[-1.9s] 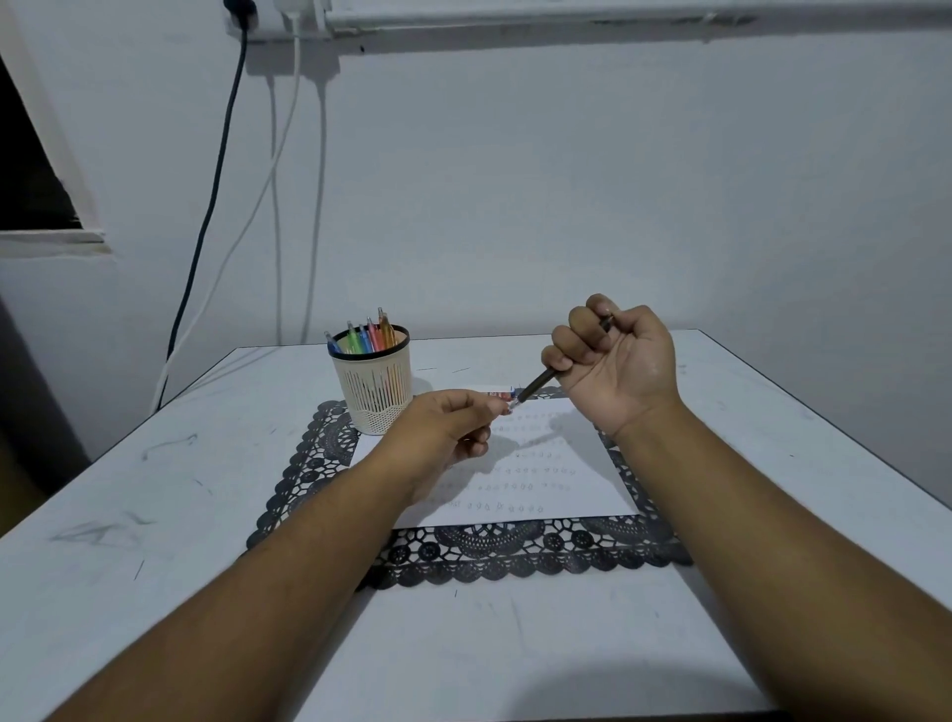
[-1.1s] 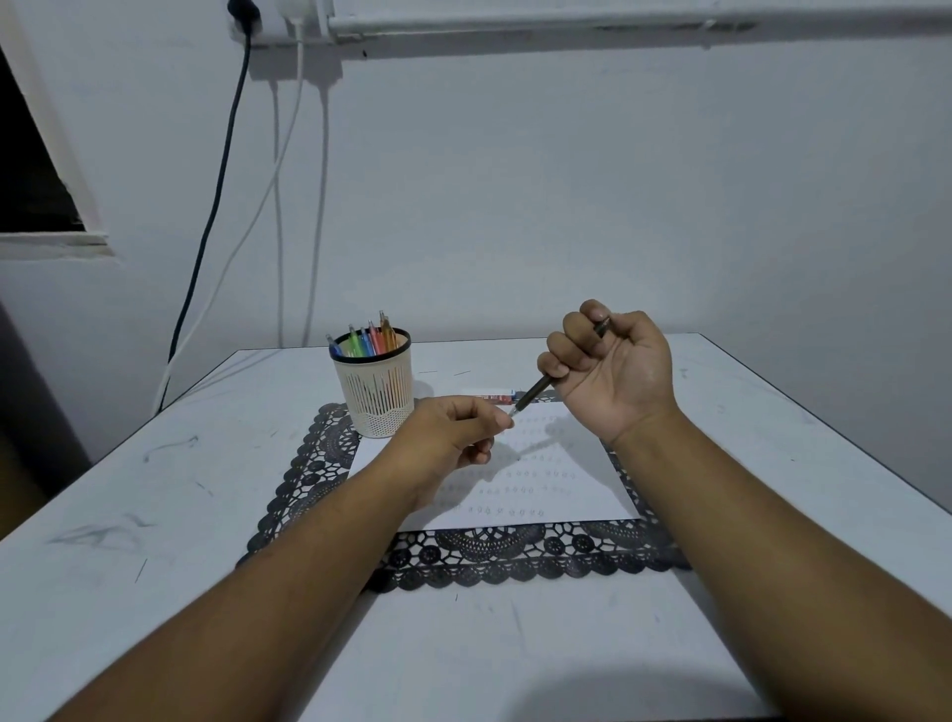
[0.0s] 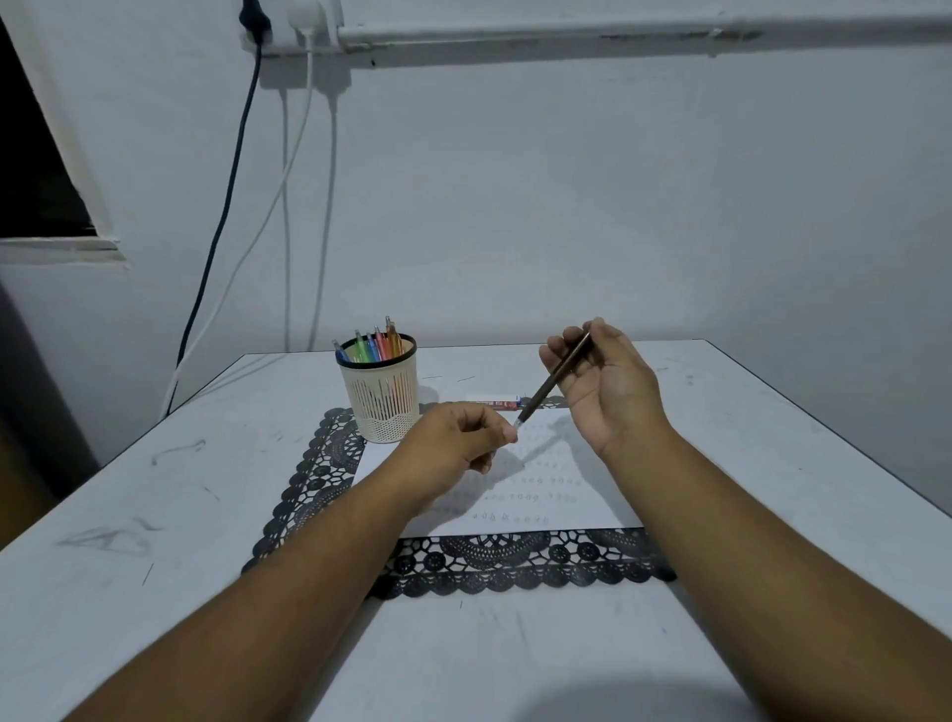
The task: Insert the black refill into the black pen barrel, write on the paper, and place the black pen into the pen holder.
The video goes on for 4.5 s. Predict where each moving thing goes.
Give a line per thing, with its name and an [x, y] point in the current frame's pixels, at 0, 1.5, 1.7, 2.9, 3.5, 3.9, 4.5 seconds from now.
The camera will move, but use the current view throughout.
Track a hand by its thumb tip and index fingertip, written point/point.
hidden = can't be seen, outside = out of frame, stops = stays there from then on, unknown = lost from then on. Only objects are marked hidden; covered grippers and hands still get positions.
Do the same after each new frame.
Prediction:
black pen: [556, 375] [502, 412] [514, 402] [517, 388] [552, 356] [519, 406] [543, 358]
left hand: [512, 433]/[509, 445] [458, 441]/[471, 444] [465, 454]/[474, 462] [477, 438]/[475, 446] [508, 448]/[487, 468] [477, 444]/[465, 465] [453, 423]/[453, 444]
right hand: [588, 324]/[580, 329] [491, 438]/[490, 449] [497, 428]/[496, 441] [500, 394]/[484, 408] [540, 358]/[531, 372] [506, 402]/[501, 418] [532, 359]/[523, 375]

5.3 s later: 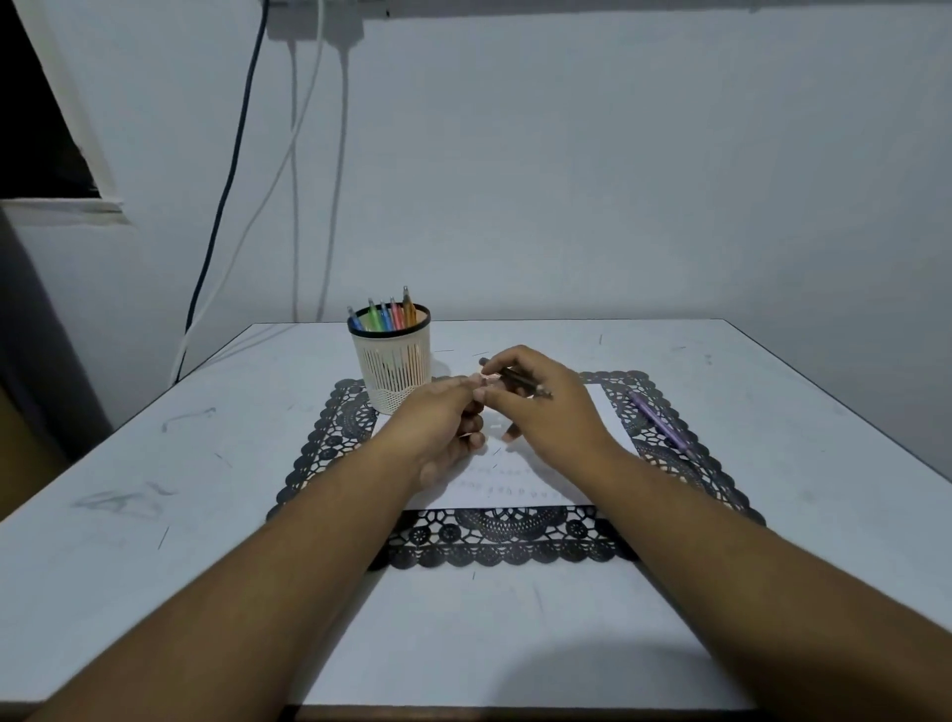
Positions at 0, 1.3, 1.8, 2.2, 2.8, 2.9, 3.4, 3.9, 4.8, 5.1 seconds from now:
black pen: [516, 378] [505, 364] [504, 356] [502, 354] [396, 367] [383, 374] [444, 382] [478, 388] [490, 368] [521, 357]
left hand: [482, 382]/[497, 391] [472, 365]/[470, 360] [468, 351]/[461, 350] [477, 352]/[471, 350] [366, 309]/[368, 309] [363, 309]/[368, 309] [443, 358]/[467, 338] [474, 392]/[487, 382] [488, 376]/[475, 341] [497, 386]/[503, 371]
right hand: [481, 390]/[485, 379] [522, 350]/[510, 360] [521, 345]/[509, 352] [521, 344]/[508, 351] [553, 341]/[551, 348] [551, 346]/[550, 350] [536, 365]/[517, 362] [501, 378]/[497, 379] [494, 367]/[488, 360] [539, 326]/[525, 324]

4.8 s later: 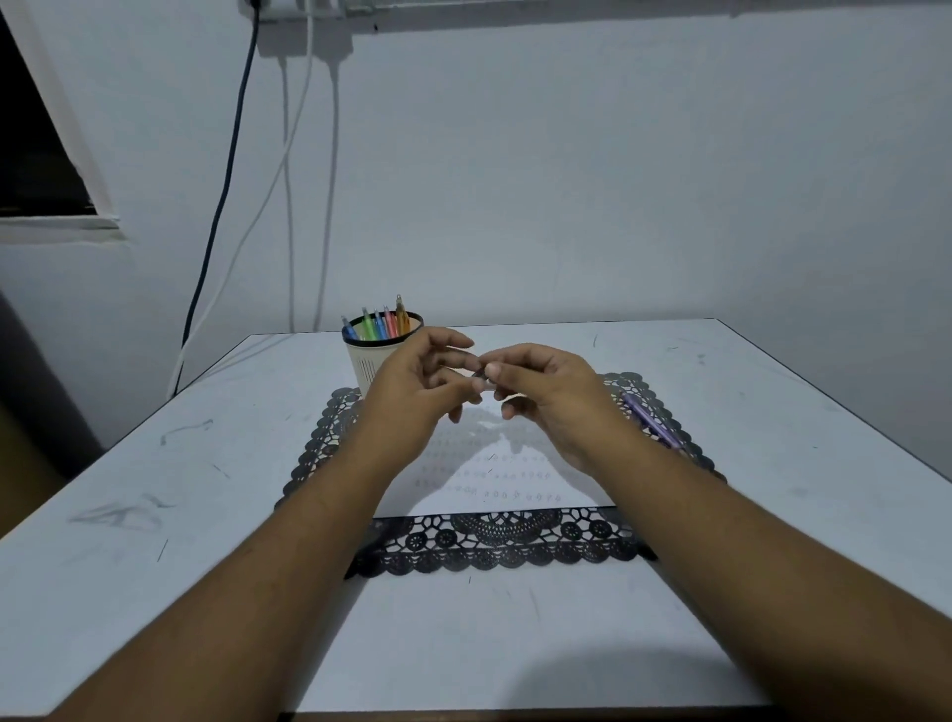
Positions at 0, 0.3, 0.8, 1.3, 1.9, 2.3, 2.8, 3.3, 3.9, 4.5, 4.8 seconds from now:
black pen: [482, 374] [513, 361] [552, 364] [557, 359] [556, 361] [558, 360] [555, 362] [556, 362] [556, 358] [549, 360] [554, 353]
left hand: [481, 382]/[467, 347] [490, 391]/[495, 376] [507, 413]/[510, 423] [503, 412]/[501, 420] [508, 415]/[503, 422] [510, 419]/[506, 424] [510, 421]/[508, 427] [514, 422]/[510, 427] [512, 422]/[509, 427] [504, 416]/[497, 421] [503, 410]/[497, 416]
right hand: [487, 372]/[481, 365] [530, 330]/[516, 329] [588, 322]/[586, 344] [598, 318]/[595, 342] [599, 317]/[598, 343] [594, 316]/[595, 342] [591, 314]/[593, 341] [590, 313]/[592, 341] [591, 305]/[586, 337] [585, 311]/[584, 341] [594, 307]/[588, 337]

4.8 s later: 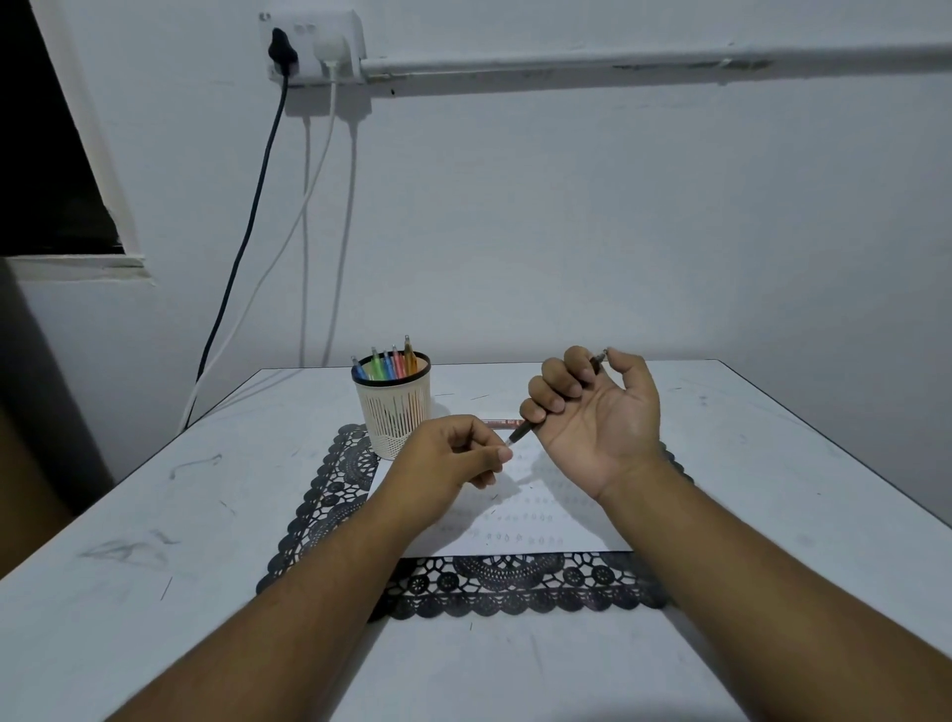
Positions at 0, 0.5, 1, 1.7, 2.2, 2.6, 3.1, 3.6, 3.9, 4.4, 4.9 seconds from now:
black pen: [556, 397] [551, 401] [530, 418] [578, 429] [542, 475] [537, 481] stops
clear refill case with blue cap: hidden hidden hidden hidden hidden [522, 365] [485, 405] [483, 395] [475, 410] [474, 416] [483, 421]
left hand: [506, 452]/[501, 458] [508, 459]/[501, 465] [490, 477]/[486, 478] [502, 406]/[513, 401] [501, 408]/[507, 404] [511, 361]/[508, 369] [488, 408]/[492, 406] [480, 407]/[478, 395] [493, 420]/[487, 407] [490, 424]/[480, 413] [496, 441]/[481, 419]
right hand: [594, 355]/[589, 383] [586, 354]/[584, 385] [557, 372]/[562, 400] [575, 406]/[570, 406] [561, 467]/[564, 448] [563, 444]/[562, 438] [509, 401]/[493, 403] [507, 399]/[496, 403] [500, 422]/[493, 426] [505, 414]/[501, 419] [514, 398]/[508, 401]

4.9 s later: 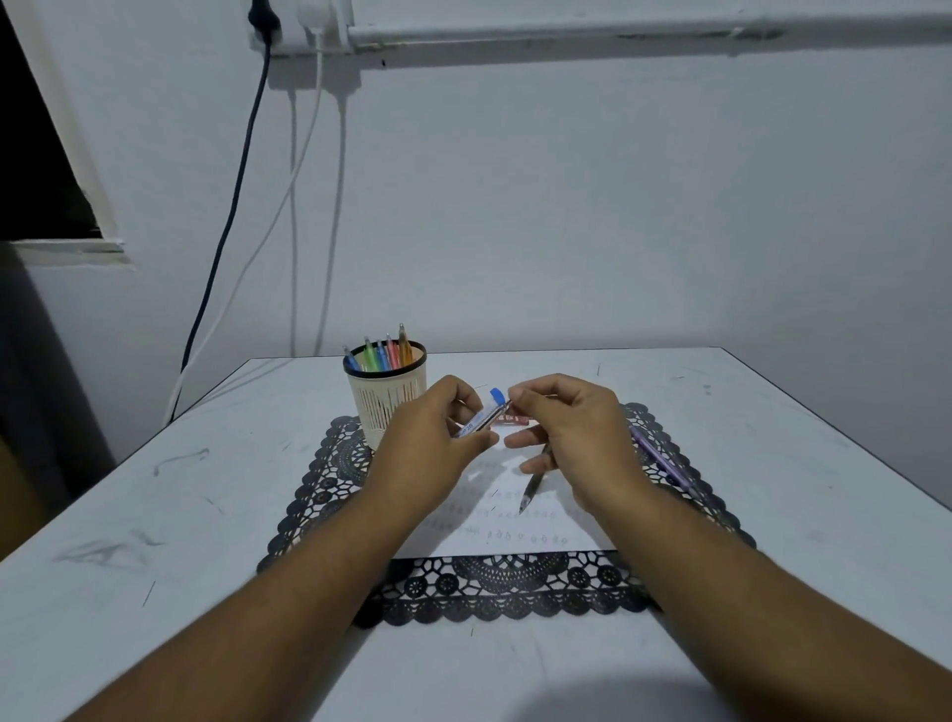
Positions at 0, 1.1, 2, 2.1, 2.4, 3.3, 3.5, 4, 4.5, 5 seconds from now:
black pen: [537, 476] [537, 476] [537, 476] [537, 476] [537, 476] [537, 476] [537, 476] [537, 476] [541, 472] [538, 413]
clear refill case with blue cap: [482, 414] [485, 412] [489, 413] [489, 415] [492, 419] [482, 432] [485, 413] [516, 427] [499, 431] [499, 431]
left hand: [496, 435]/[480, 412] [502, 430]/[495, 395] [507, 432]/[496, 389] [508, 434]/[495, 390] [509, 438]/[501, 393] [497, 433]/[490, 402] [494, 420]/[495, 396] [534, 405]/[537, 394] [463, 448]/[473, 440] [442, 426]/[459, 423]
right hand: [514, 390]/[509, 394] [519, 379]/[516, 378] [522, 379]/[519, 368] [518, 384]/[516, 371] [524, 376]/[524, 371] [564, 368]/[553, 356] [564, 367]/[556, 361] [557, 389]/[557, 386] [546, 478]/[528, 461] [552, 426]/[539, 416]

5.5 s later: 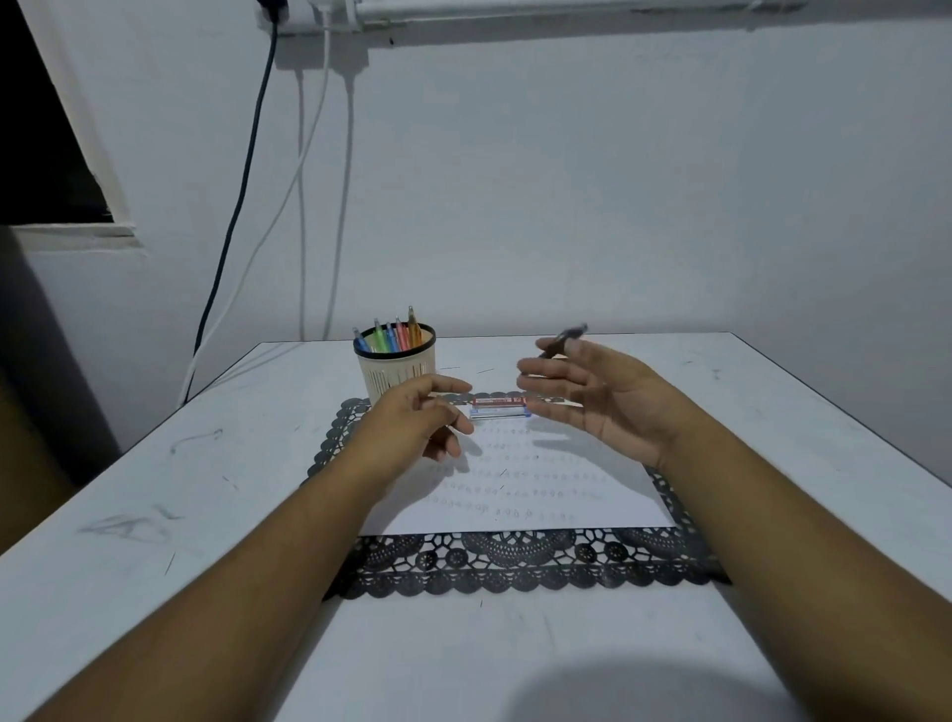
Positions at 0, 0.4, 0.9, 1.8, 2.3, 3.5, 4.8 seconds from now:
black pen: [561, 341] [585, 367] [589, 383] [579, 384] [590, 378] [533, 424] [537, 423]
left hand: [449, 413]/[468, 395] [468, 429]/[479, 424] [476, 449]/[514, 430] [509, 421]/[515, 437] [486, 419]/[496, 430] [492, 422]/[492, 435] [474, 416]/[482, 427]
right hand: [554, 349]/[534, 354] [590, 330]/[581, 354] [634, 338]/[617, 379] [631, 337]/[602, 377] [605, 325]/[597, 366] [523, 392]/[508, 405] [513, 421]/[504, 420]

